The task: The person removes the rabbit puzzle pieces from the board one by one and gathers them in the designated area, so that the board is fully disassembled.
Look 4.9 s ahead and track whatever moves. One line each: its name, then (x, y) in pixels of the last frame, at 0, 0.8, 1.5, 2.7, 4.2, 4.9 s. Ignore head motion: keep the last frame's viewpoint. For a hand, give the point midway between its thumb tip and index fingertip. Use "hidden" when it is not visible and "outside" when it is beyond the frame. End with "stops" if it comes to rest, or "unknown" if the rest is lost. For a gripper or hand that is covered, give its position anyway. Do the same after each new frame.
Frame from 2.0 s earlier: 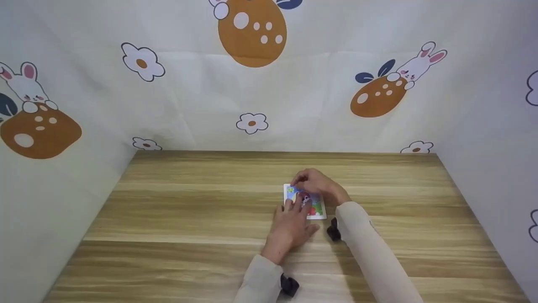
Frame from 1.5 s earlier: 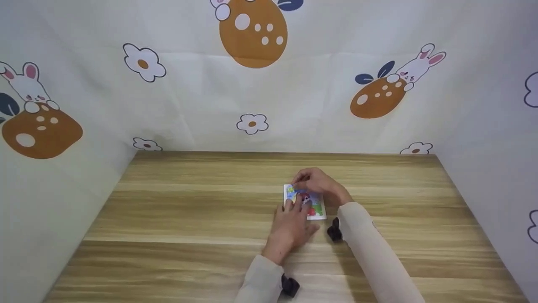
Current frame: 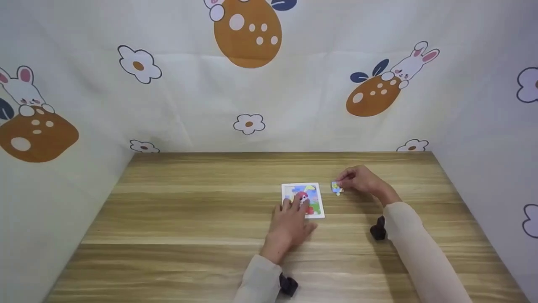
blue and red edge puzzle piece: (301, 191) (301, 191) (301, 191) (301, 191) (301, 192) (322, 184)
left hand: (309, 213) (308, 214) (308, 216) (316, 216) (323, 217) unknown
right hand: (334, 186) (335, 184) (312, 185) (304, 189) (304, 190) (325, 181)

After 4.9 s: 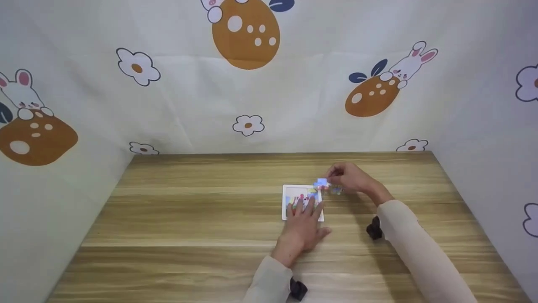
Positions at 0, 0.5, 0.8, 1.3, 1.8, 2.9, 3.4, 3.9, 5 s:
blue and red edge puzzle piece: (322, 184) (347, 185) (351, 188) stops
blue and yellow corner puzzle piece: (313, 193) (313, 193) (313, 193) (313, 193) (313, 193) (313, 193) (312, 193) (311, 193) (325, 183)
right hand: (325, 182) (349, 183) (354, 186) (354, 185) (335, 184) (314, 192) (315, 191) (313, 191) (325, 181)

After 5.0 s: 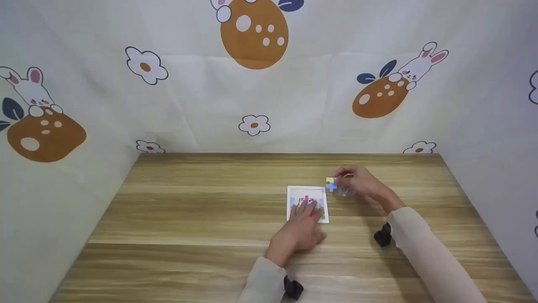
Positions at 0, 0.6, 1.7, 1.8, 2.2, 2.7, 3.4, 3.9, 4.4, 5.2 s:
blue and yellow corner puzzle piece: (331, 184) (362, 186) (374, 194) stops
blue edge puzzle piece with rabbit ear: (295, 202) (295, 202) (295, 202) (295, 202) (295, 202) (295, 202) (295, 202) (296, 202) (298, 202) (310, 190)
right hand: (331, 182) (362, 183) (369, 187) (366, 186) (347, 182) (317, 190) (297, 196) (298, 199) (297, 199) (312, 190)

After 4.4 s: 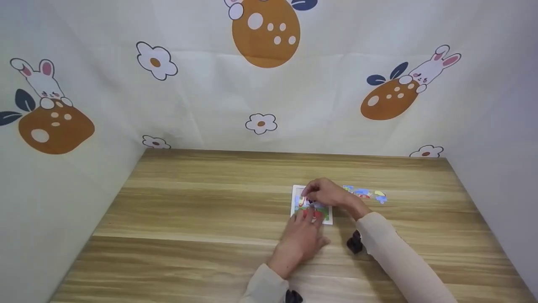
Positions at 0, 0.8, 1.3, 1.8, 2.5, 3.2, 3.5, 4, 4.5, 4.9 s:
blue edge puzzle piece with rabbit ear: (303, 202) (315, 191) (344, 204) (349, 206) stops
right hand: (302, 199) (317, 190) (344, 203) (348, 205) (348, 209) (328, 198) (315, 196) stops

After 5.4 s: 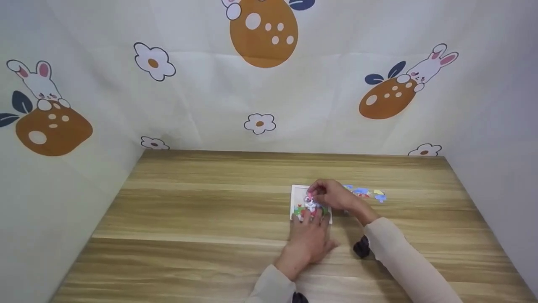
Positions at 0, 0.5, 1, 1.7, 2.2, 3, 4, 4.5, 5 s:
rabbit face puzzle piece: (310, 201) (316, 195) (345, 199) (365, 209) (365, 209) hidden hidden hidden (365, 212)
pale blue edge puzzle piece: (323, 203) (323, 203) (323, 203) (323, 203) (323, 203) (323, 203) (321, 202) (320, 201) (338, 201)
right hand: (309, 198) (316, 191) (343, 193) (361, 204) (360, 202) (330, 200) (322, 203) (322, 201) (342, 200)

